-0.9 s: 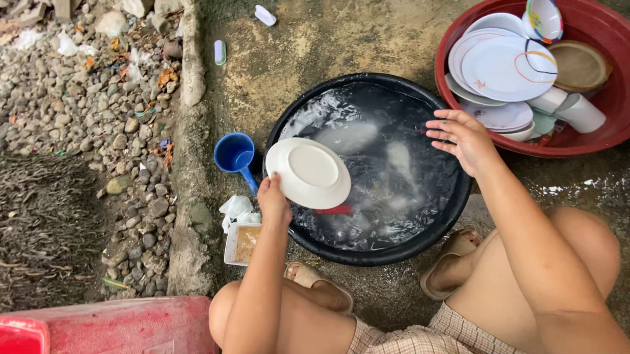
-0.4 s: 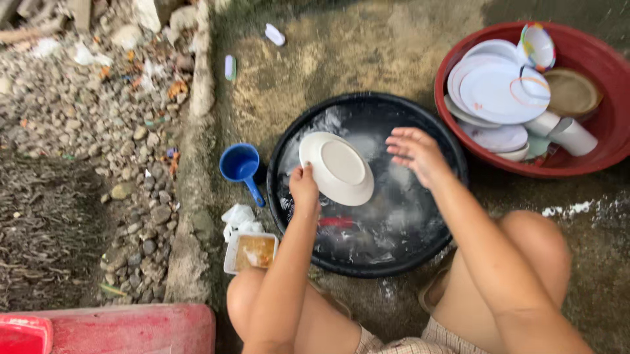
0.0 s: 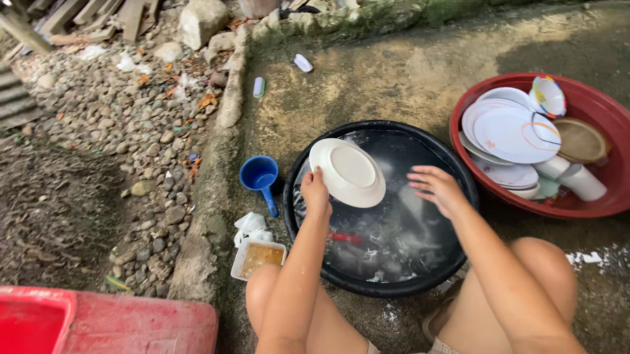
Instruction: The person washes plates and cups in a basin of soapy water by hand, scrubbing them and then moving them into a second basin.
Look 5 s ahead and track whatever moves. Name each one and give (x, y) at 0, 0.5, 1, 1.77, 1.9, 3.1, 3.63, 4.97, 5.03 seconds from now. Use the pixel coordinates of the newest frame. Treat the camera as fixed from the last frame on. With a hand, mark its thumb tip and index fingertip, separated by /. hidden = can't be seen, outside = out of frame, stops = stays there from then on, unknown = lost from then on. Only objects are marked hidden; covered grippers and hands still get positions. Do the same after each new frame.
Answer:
white round plate: (348, 172) (335, 184) (332, 202) (345, 202) (346, 204) (350, 200) (354, 194) hidden hidden
left hand: (318, 168)/(325, 171) (305, 181)/(312, 182) (306, 211)/(312, 208) (308, 206)/(314, 206) (303, 207)/(313, 207) (322, 193)/(327, 196) (328, 193)/(323, 197) (330, 205)/(331, 206) (330, 205)/(331, 206)
right hand: (423, 174)/(416, 170) (439, 192)/(433, 187) (424, 217)/(425, 216) (359, 195)/(364, 187) (362, 206)/(362, 198) (344, 195)/(347, 175) (370, 186)/(371, 183) unknown

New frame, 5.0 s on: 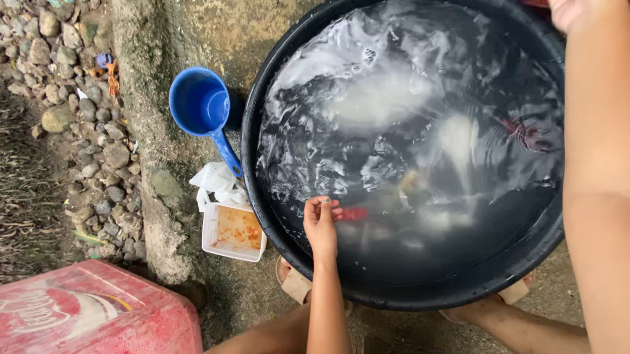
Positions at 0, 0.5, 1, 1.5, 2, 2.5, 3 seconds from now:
oval steel tray: (380, 99) (377, 101) (349, 104) (343, 116) (388, 172) (401, 227) (376, 228)
left hand: (325, 200)/(328, 199) (331, 204)/(332, 202) (336, 206)/(337, 202) (338, 207)/(339, 203) (357, 205)/(340, 197) (373, 227)/(366, 212) (334, 229)/(339, 223)

